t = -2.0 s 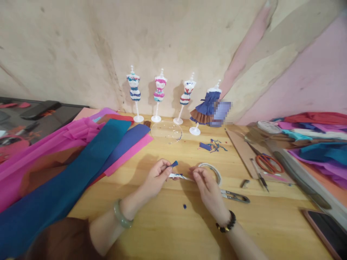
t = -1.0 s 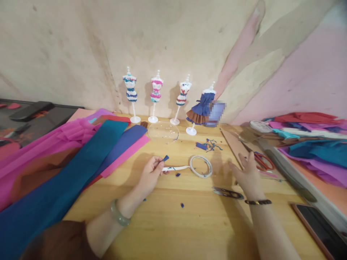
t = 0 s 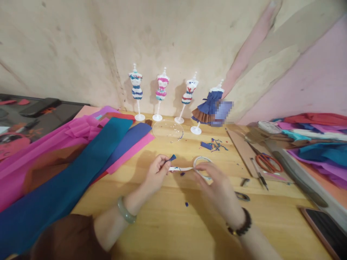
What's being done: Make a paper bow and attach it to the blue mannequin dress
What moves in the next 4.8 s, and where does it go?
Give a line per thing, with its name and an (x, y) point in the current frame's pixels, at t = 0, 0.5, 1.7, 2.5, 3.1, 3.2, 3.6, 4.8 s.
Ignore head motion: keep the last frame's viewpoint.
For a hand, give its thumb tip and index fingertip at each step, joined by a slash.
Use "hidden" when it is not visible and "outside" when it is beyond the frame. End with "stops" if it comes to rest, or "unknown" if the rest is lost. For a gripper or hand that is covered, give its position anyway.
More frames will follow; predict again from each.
small blue paper bow: (171, 158) (172, 158) (176, 161) (178, 166) (180, 167) (180, 168) (181, 168) (179, 165)
left hand: (173, 161)/(168, 163) (173, 162)/(169, 163) (174, 165)/(174, 167) (175, 171)/(177, 173) (175, 171)/(178, 172) (174, 172)/(179, 172) (174, 171)/(179, 173) (172, 168)/(175, 169)
right hand: (197, 172)/(196, 170) (176, 174)/(175, 175) (184, 167)/(183, 167) (180, 176)/(177, 163) (181, 174)/(183, 158) (181, 174)/(185, 157) (180, 172)/(187, 155) (178, 179)/(183, 158)

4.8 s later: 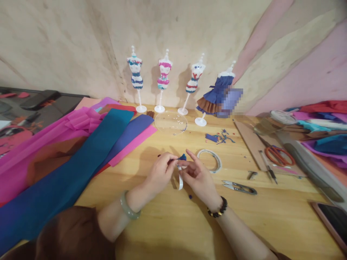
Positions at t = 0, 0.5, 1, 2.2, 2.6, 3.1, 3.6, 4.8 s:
small blue paper bow: (182, 157) (171, 148) (172, 148) (174, 151) stops
left hand: (174, 161)/(178, 162) (167, 153)/(169, 153) (168, 154)/(169, 155) (170, 156)/(171, 158) (172, 157)/(173, 159) (170, 155)/(171, 157) (170, 155)/(171, 156) (174, 155)/(172, 157)
right hand: (180, 171)/(186, 150) (184, 174)/(187, 146) (193, 160)/(190, 154) (180, 168)/(177, 165) (181, 166)/(180, 168) (178, 169)/(177, 166) (183, 165)/(180, 161) (190, 160)/(189, 157)

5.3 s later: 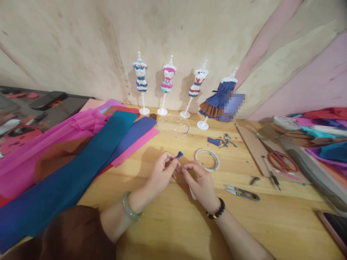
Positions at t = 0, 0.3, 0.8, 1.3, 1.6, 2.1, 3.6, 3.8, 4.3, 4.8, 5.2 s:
small blue paper bow: (179, 155) (181, 157) (187, 161) (187, 161) (185, 161) (187, 162) (187, 169) (187, 170) (187, 171) (188, 165) (188, 167)
left hand: (179, 160)/(177, 162) (178, 163)/(179, 163) (181, 165)/(184, 166) (183, 168)/(186, 166) (183, 164)/(184, 166) (185, 164)/(185, 166) (186, 169)/(180, 172) (186, 170)/(180, 173) (189, 171)/(181, 177) (184, 170)/(186, 169) (182, 169)/(186, 171)
right hand: (184, 169)/(182, 173) (184, 171)/(182, 171) (185, 167)/(184, 168) (186, 165)/(187, 167) (184, 166)/(184, 169) (185, 167)/(183, 165) (186, 172)/(185, 174) (185, 174)/(185, 172) (185, 175)/(184, 174) (187, 169)/(187, 174) (186, 170)/(186, 175)

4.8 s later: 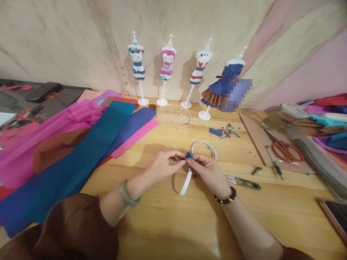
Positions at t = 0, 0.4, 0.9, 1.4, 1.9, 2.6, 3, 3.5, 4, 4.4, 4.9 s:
left hand: (184, 161)/(185, 159) (182, 160)/(186, 162) (182, 158)/(184, 164) (180, 158)/(182, 163) (181, 158)/(181, 163) (184, 161)/(181, 166) (184, 163)/(182, 166) (182, 161)/(185, 162) (183, 162)/(184, 166) stops

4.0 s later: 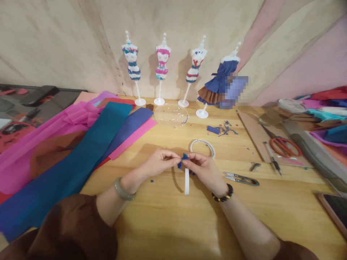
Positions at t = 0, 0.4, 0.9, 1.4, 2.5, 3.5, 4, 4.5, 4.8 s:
small blue paper bow: (183, 160) (181, 160) (184, 157) (175, 152) (169, 147) (168, 148) (168, 149) (167, 148) (164, 144)
black-handled thread snips: (241, 179) (241, 179) (241, 179) (241, 179) (186, 161) (172, 154) (171, 154) (169, 154) (170, 160)
left hand: (181, 161)/(182, 165) (180, 161)/(181, 165) (180, 161)/(181, 163) (170, 156)/(167, 161) (164, 151)/(159, 159) (159, 152)/(160, 160) (159, 152)/(159, 160) (158, 152)/(159, 159) (158, 148)/(157, 156)
right hand: (182, 162)/(183, 162) (183, 162)/(181, 162) (182, 161)/(181, 162) (193, 154)/(189, 149) (190, 169)/(187, 161) (182, 157)/(179, 158) (184, 158)/(179, 159) (180, 159)/(177, 161) (176, 163)/(177, 164)

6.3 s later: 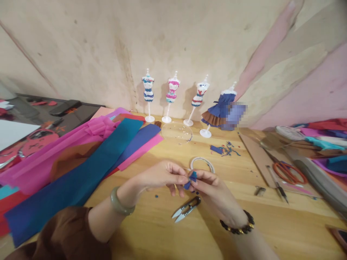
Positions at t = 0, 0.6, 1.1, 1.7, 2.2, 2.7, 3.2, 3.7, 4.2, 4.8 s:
small blue paper bow: (191, 180) (190, 192) (194, 179) (193, 178) (190, 172) (190, 171) (189, 178) (189, 169) (180, 157) (187, 165)
black-handled thread snips: (187, 209) (187, 209) (187, 209) (187, 209) (187, 209) (187, 209) (187, 209) (187, 209) (187, 209) (202, 181)
left hand: (195, 181)/(189, 189) (194, 190)/(188, 203) (190, 174)/(190, 177) (186, 178)/(190, 178) (182, 174)/(187, 166) (186, 172)/(186, 157) (186, 177)/(189, 159) (197, 180)/(188, 173) (182, 162)/(182, 166) (182, 168)/(186, 169)
right hand: (191, 181)/(190, 179) (193, 197)/(191, 191) (193, 181)/(195, 182) (190, 183)/(189, 164) (191, 176)/(190, 172) (191, 175)/(189, 169) (191, 172)/(188, 174) (193, 169)/(191, 170) (189, 194)/(182, 196) (208, 190)/(201, 178)

